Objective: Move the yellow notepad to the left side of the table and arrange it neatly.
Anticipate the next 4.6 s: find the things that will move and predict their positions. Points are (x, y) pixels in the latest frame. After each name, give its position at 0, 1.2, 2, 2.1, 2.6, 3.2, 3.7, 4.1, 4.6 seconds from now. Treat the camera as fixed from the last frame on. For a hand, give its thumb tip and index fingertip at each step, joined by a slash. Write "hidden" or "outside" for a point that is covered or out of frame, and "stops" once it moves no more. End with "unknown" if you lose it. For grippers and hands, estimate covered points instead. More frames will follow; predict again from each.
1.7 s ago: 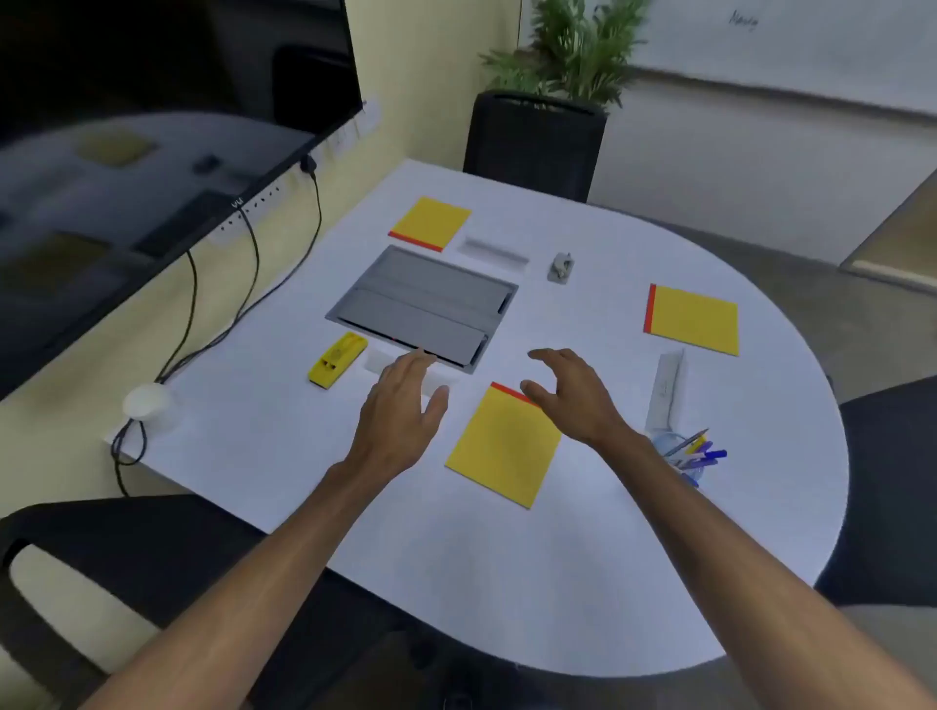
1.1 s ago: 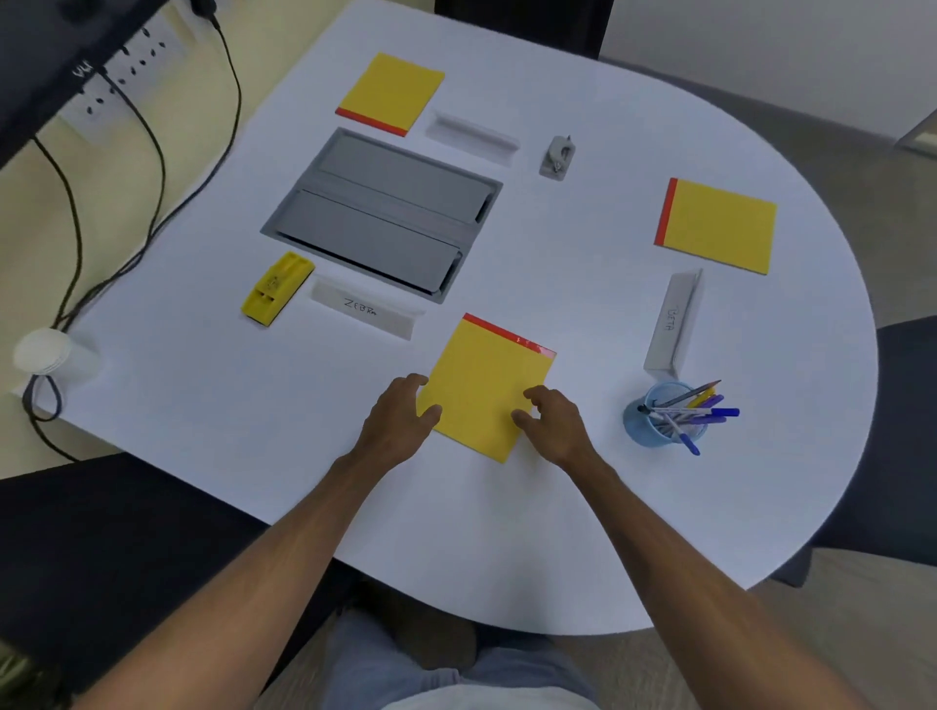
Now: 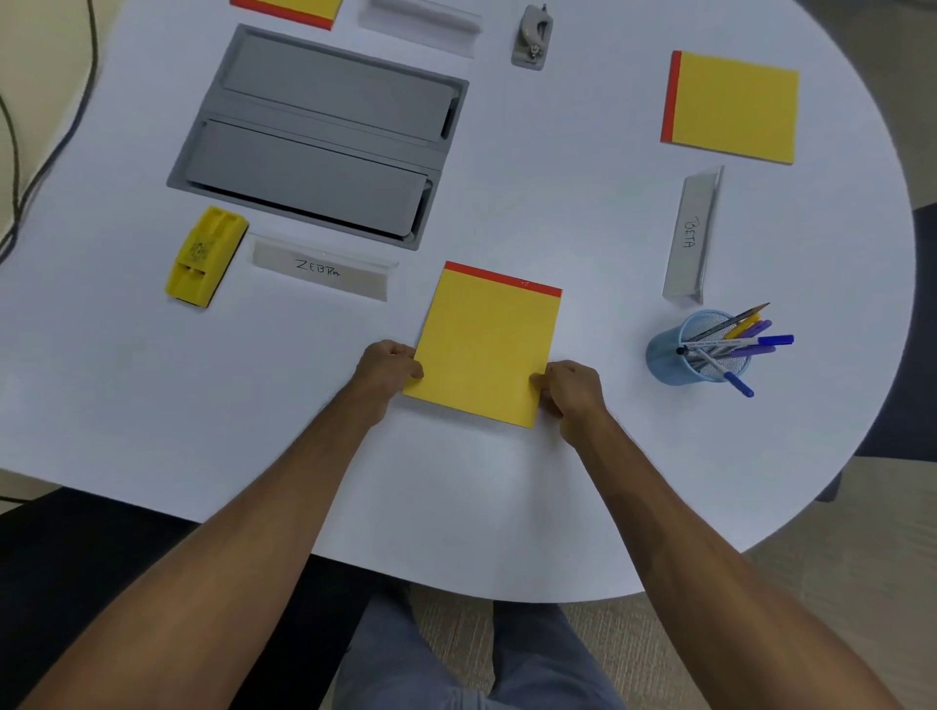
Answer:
yellow notepad with red binding: (483, 344) (147, 280) (64, 271) (57, 268) (77, 274) (58, 269) (71, 276) stops
yellow plastic whiteboard eraser: (206, 256) (206, 256) (206, 256) (206, 256) (206, 256) (199, 258) (178, 199) (75, 163) (70, 159)
left hand: (418, 375)/(417, 359) (113, 375)/(105, 366) (33, 348)/(22, 343) (33, 344)/(19, 339) (45, 340)/(42, 335) (94, 324)/(76, 313) (137, 262)/(115, 255) stops
right hand: (541, 386)/(540, 379) (195, 334)/(200, 301) (135, 205)/(128, 203) (130, 205)/(127, 203) (144, 214)/(144, 212) (217, 240)/(174, 227) (223, 197)/(191, 171) (115, 191)/(132, 163) (109, 180)/(130, 159)

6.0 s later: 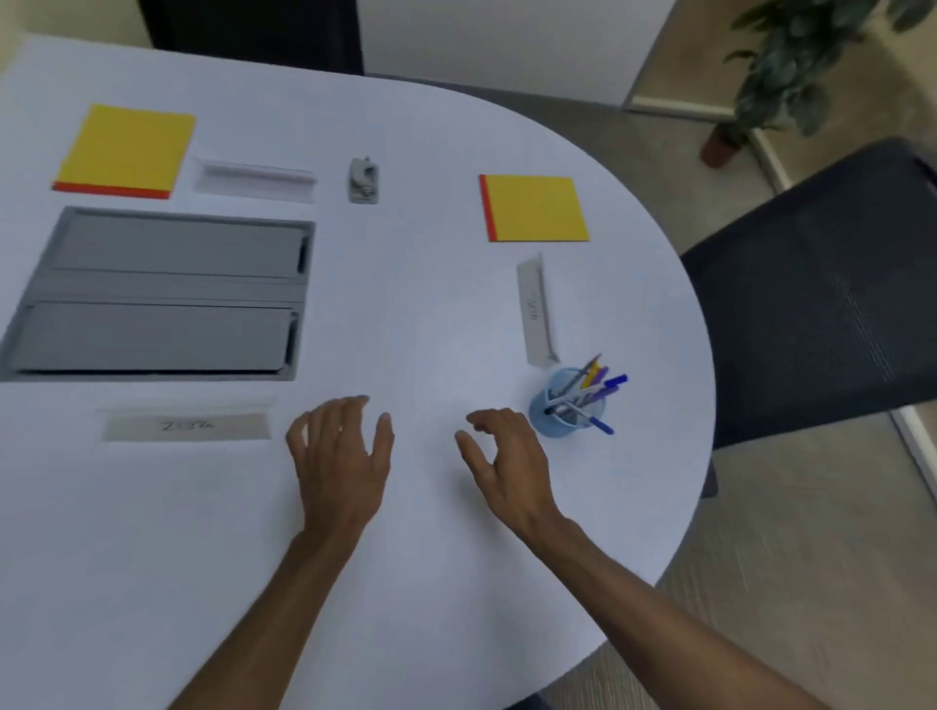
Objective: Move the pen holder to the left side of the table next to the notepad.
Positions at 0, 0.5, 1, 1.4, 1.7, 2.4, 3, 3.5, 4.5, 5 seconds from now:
blue pen holder with pens: (565, 404) (565, 404) (570, 403) (558, 407) (523, 407) (276, 442) (19, 426) outside outside outside
left hand: (392, 419)/(372, 406) (502, 439)/(473, 396) (499, 440)/(469, 396) (497, 442)/(470, 398) (465, 444)/(442, 402) (198, 509)/(154, 477) (41, 524)/outside (6, 467)/outside outside outside
right hand: (471, 435)/(478, 427) (542, 440)/(593, 417) (542, 415)/(581, 391) (530, 419)/(567, 386) (499, 430)/(530, 393) (236, 489)/(261, 414) outside/(1, 401) outside outside outside

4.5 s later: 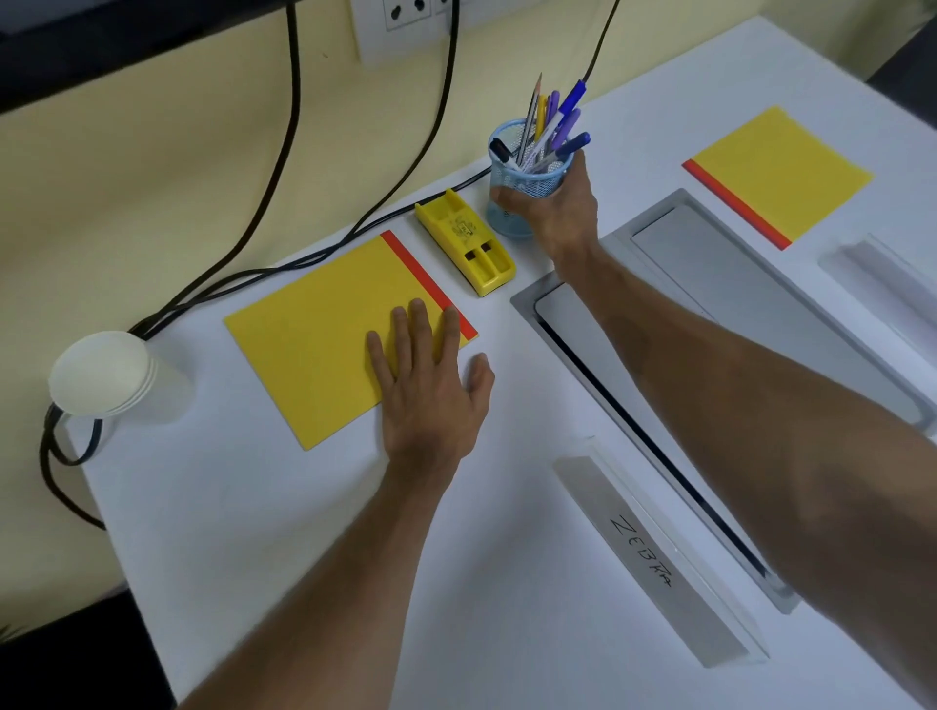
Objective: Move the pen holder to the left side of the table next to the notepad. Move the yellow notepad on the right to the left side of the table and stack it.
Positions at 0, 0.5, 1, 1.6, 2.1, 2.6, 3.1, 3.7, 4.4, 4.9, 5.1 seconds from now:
left hand: (477, 355)/(439, 310) (479, 357)/(439, 310) (474, 358)/(437, 313) (564, 427)/(520, 363) outside unknown
right hand: (491, 191)/(544, 151) (488, 190)/(540, 154) (508, 214)/(573, 178) (728, 499)/(720, 449) outside unknown

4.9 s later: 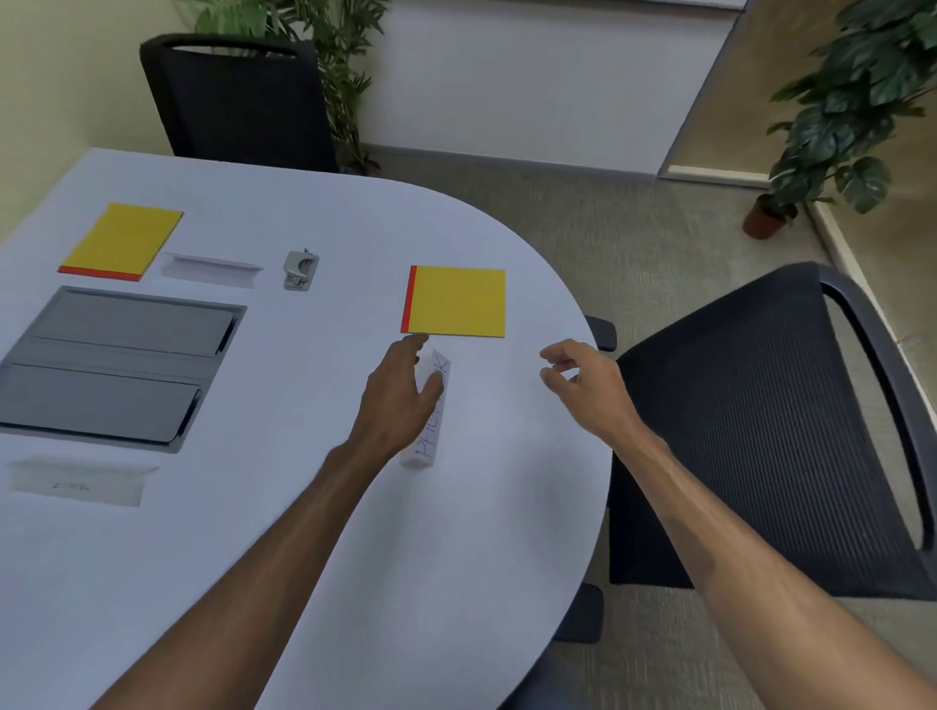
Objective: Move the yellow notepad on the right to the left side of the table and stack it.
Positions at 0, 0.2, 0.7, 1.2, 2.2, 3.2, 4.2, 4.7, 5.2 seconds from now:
yellow notepad with red binding: (454, 302) (454, 302) (454, 302) (456, 305) (449, 292) (261, 466) outside outside outside
left hand: (435, 369)/(419, 334) (422, 349)/(409, 323) (419, 327)/(393, 313) (419, 318)/(410, 317) (386, 322)/(390, 312) (166, 551)/(188, 523) outside outside outside
right hand: (545, 367)/(543, 355) (527, 348)/(525, 338) (502, 327)/(503, 321) (496, 320)/(505, 321) (503, 319)/(504, 312) (355, 424)/(342, 440) outside outside outside

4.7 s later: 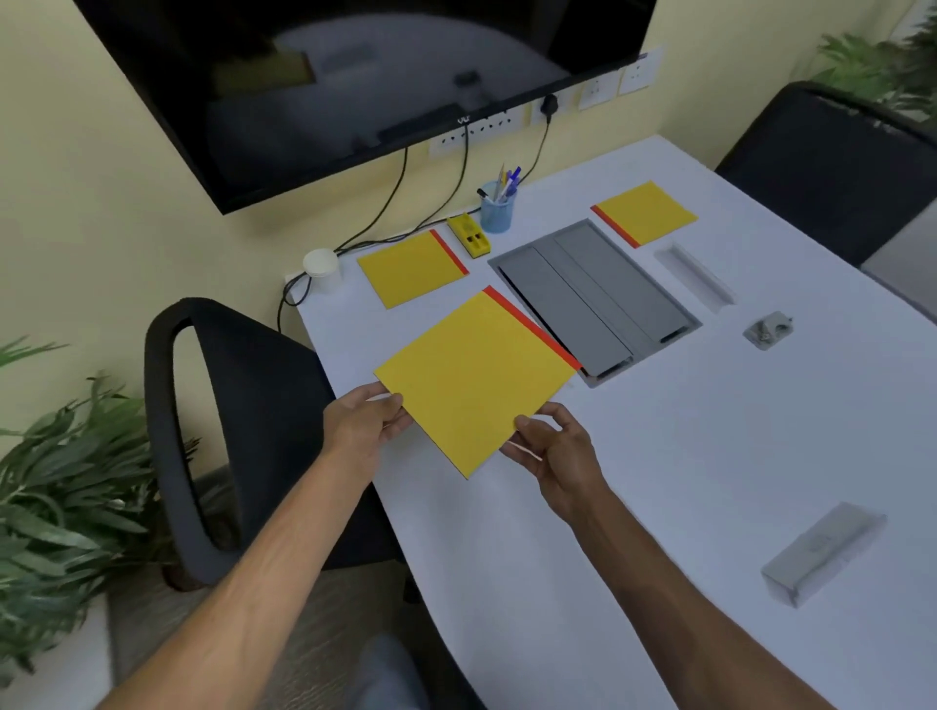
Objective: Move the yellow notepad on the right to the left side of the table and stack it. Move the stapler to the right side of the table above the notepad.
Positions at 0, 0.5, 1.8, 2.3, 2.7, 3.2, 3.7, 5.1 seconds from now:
yellow notepad with red binding: (477, 378) (444, 322) (416, 270) stops
left hand: (400, 402)/(397, 390) (375, 321)/(375, 320) (385, 312)/(366, 297) (385, 311)/(366, 297) (385, 312)/(366, 296) (392, 318)/(380, 297) (436, 357)/(435, 330) outside
right hand: (517, 425)/(525, 417) (465, 351)/(483, 333) (432, 292)/(437, 289) (431, 287)/(432, 286) (425, 284)/(431, 288) (432, 308)/(435, 306) (499, 369)/(503, 362) outside

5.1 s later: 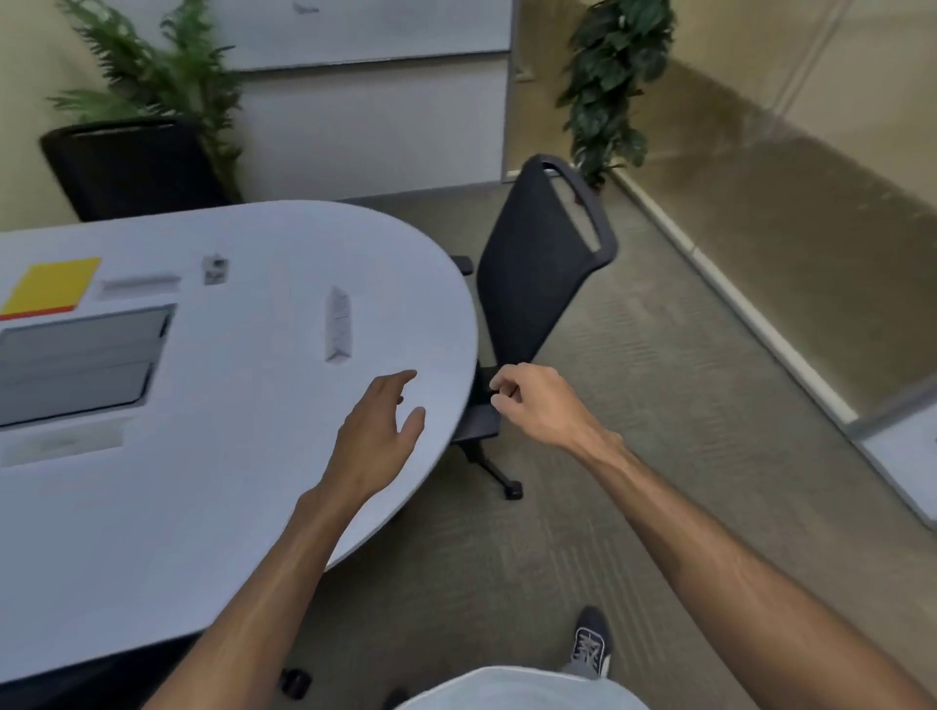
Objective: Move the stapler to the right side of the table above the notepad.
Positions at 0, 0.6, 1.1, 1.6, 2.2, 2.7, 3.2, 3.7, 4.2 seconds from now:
left hand: (435, 400)/(428, 365) (711, 281)/(701, 253) (698, 188)/(685, 172) (634, 138)/(620, 131) (544, 96)/(529, 95) (451, 85)/(436, 87) (380, 76)/(359, 74) (332, 67)/(310, 66) (246, 73)/(227, 77)
right hand: (510, 395)/(507, 388) (755, 292)/(747, 288) (731, 199)/(725, 199) (658, 142)/(653, 143) (559, 99)/(554, 101) (458, 82)/(453, 84) (381, 71)/(376, 74) (325, 55)/(320, 59) (242, 55)/(236, 59)

